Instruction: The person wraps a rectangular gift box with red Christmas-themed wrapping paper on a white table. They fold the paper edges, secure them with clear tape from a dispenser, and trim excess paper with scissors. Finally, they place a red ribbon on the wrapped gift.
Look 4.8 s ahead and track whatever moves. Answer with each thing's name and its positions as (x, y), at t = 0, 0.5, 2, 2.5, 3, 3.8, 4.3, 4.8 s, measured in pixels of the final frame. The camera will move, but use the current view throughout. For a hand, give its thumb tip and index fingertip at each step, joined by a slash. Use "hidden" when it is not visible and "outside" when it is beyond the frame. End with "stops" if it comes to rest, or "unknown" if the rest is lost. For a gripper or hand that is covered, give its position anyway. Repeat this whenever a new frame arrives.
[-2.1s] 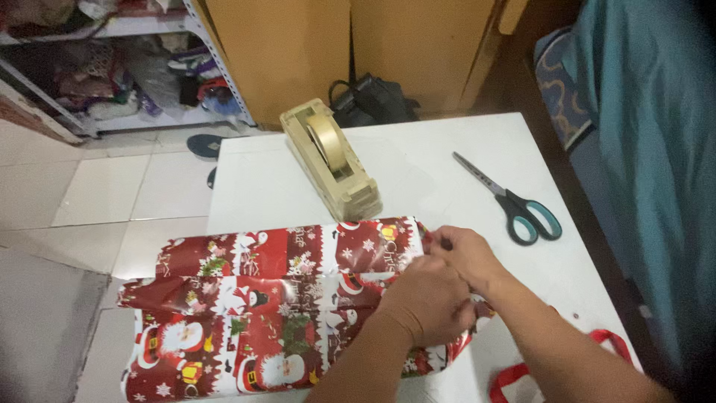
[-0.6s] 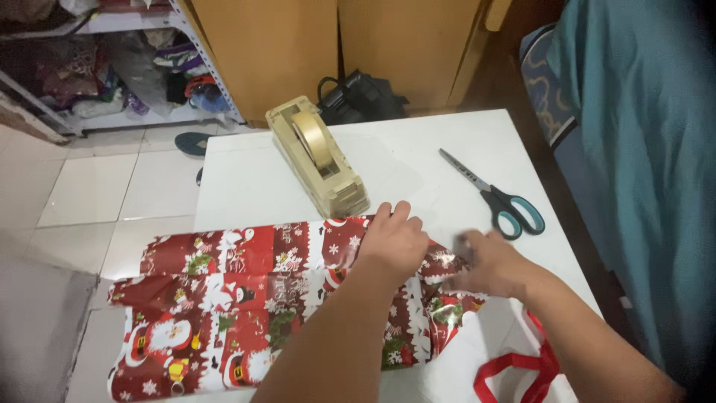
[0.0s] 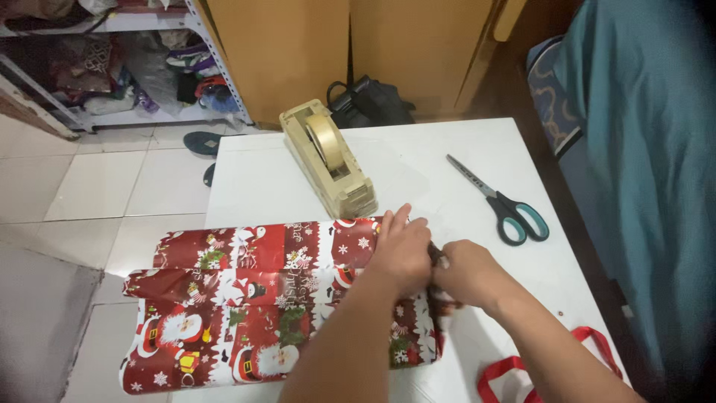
box wrapped in red Christmas paper: (291, 305) (288, 299) (322, 254) (390, 233) (394, 259) (392, 277) (378, 260) (399, 265)
left hand: (421, 256)/(424, 239) (436, 227)/(426, 218) (264, 268)/(238, 240) (329, 314)/(306, 223) (340, 310)/(317, 245) (324, 283)/(327, 252) outside/(395, 371) (415, 339)/(384, 268)
right hand: (437, 272)/(444, 279) (412, 288)/(415, 295) (406, 321)/(430, 262) (413, 315)/(416, 276) (424, 235)/(451, 233) (385, 314)/(359, 249) (397, 317)/(365, 251) (441, 302)/(395, 234)

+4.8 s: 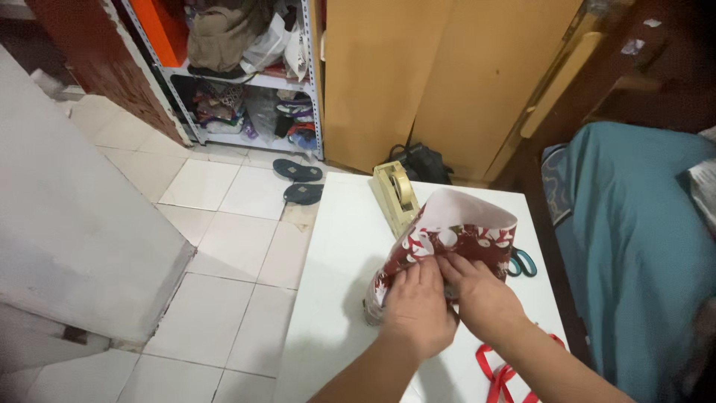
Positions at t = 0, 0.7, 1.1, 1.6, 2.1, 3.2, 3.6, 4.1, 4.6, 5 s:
box wrapped in red Christmas paper: (439, 271) (435, 266) (438, 267) (426, 259) (426, 266) (427, 271) (424, 271) (418, 266) (423, 273) (424, 275)
left hand: (443, 310)/(429, 272) (428, 307)/(426, 259) (435, 299)/(435, 265) (431, 286)/(434, 255) (437, 313)/(436, 273) (443, 310)/(447, 281) (441, 314)/(441, 303) (437, 310)/(435, 291) (405, 256)/(383, 233) (409, 271)/(403, 257)
right hand: (459, 295)/(438, 254) (447, 288)/(435, 253) (498, 305)/(524, 302) (466, 260)/(487, 261) (448, 277)/(454, 281) (469, 260)/(464, 255) (450, 262)/(447, 258) (446, 266)/(446, 253) (429, 284)/(411, 264) (424, 281)/(412, 260)

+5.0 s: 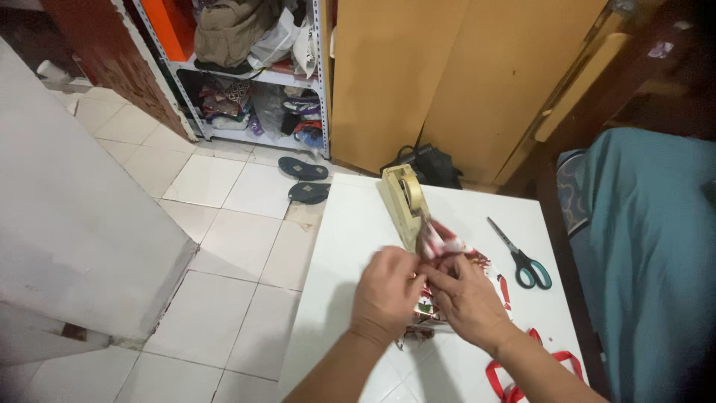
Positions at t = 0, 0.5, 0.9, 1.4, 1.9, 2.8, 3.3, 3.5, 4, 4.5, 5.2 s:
box wrapped in red Christmas paper: (434, 284) (436, 282) (435, 286) (435, 279) (440, 277) (440, 277) (441, 273) (442, 272) (440, 272) (440, 275) (434, 275)
left hand: (418, 280)/(412, 265) (416, 269)/(393, 242) (421, 250)/(415, 247) (411, 256)/(405, 254) (402, 247)/(394, 259) (389, 238)/(386, 265) (380, 231)/(387, 263) (381, 225)/(393, 234) (369, 223)/(386, 229) (397, 246)/(397, 244) (464, 307)/(468, 277)
right hand: (434, 291)/(421, 267) (422, 299)/(417, 271) (442, 276)/(429, 258) (425, 291)/(430, 276) (502, 252)/(484, 236) (452, 255)/(450, 240) (477, 275)/(465, 214) (503, 255)/(490, 232) (458, 257)/(448, 197) (453, 248)/(434, 223) (427, 307)/(421, 274)

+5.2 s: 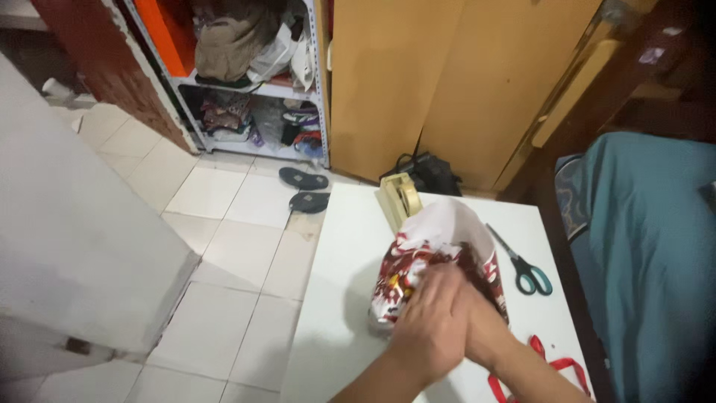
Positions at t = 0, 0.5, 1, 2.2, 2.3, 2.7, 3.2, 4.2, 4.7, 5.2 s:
left hand: (467, 317)/(470, 287) (431, 307)/(432, 286) (445, 326)/(446, 282) (456, 331)/(444, 278) (452, 325)/(444, 279) (451, 324)/(441, 283) (451, 322)/(434, 288) (443, 326)/(450, 291) (446, 315)/(446, 305) (444, 299)/(442, 290)
right hand: (430, 317)/(424, 283) (447, 314)/(443, 287) (430, 233)/(447, 209) (481, 305)/(512, 239) (478, 286)/(501, 259) (479, 268)/(492, 274) (466, 287)/(460, 272) (456, 271)/(465, 239) (443, 246)/(443, 248) (454, 279)/(440, 263)

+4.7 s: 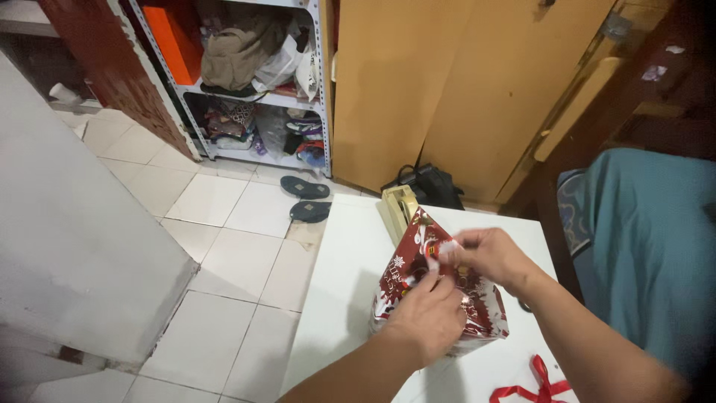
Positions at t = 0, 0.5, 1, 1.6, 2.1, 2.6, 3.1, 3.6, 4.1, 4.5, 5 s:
left hand: (446, 326)/(447, 316) (444, 310)/(443, 300) (403, 264)/(396, 251) (422, 221)/(417, 212) (414, 249)/(413, 244) (393, 289)/(395, 282) (406, 307)/(409, 286) (407, 309)/(428, 285) (409, 311)/(425, 291) (438, 336)/(439, 287) (430, 326)/(442, 292)
right hand: (444, 256)/(444, 258) (455, 290)/(441, 273) (442, 286)/(419, 271) (443, 292)/(417, 266) (433, 290)/(409, 270) (433, 288)/(414, 264) (412, 277)/(426, 277) (439, 246)/(431, 262) (444, 259)/(445, 256) (446, 279)/(449, 260) (453, 233)/(479, 253)

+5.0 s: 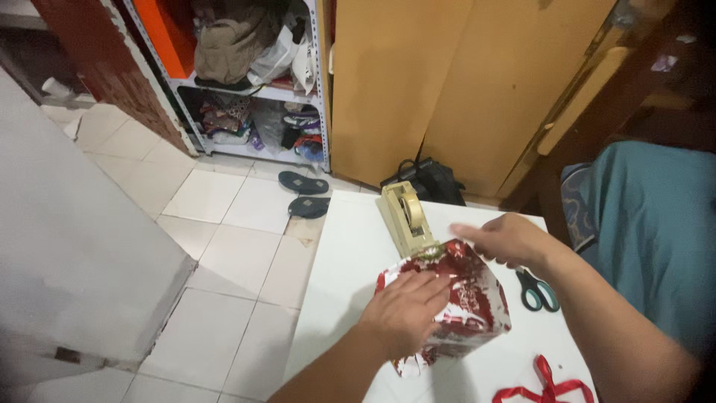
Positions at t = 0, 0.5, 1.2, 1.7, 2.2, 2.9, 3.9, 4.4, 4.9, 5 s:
box wrapped in red Christmas paper: (442, 307) (442, 304) (438, 304) (433, 309) (437, 305) (429, 308) (426, 300) (431, 306) (432, 305) (427, 299)
left hand: (432, 328)/(444, 293) (428, 323)/(445, 300) (419, 317)/(439, 301) (425, 302)/(434, 295) (429, 293)/(433, 282) (425, 287)/(425, 273) (421, 277)/(420, 270) (453, 293)/(447, 289) (430, 303)/(442, 289) (424, 296)/(434, 281)
right hand: (455, 232)/(481, 251) (465, 230)/(462, 208) (450, 263)/(447, 253) (444, 280)/(436, 268) (445, 258)/(445, 251) (447, 274)/(433, 258) (469, 274)/(451, 263) (461, 290)/(446, 269) (467, 247)/(466, 244) (456, 249)/(454, 251)

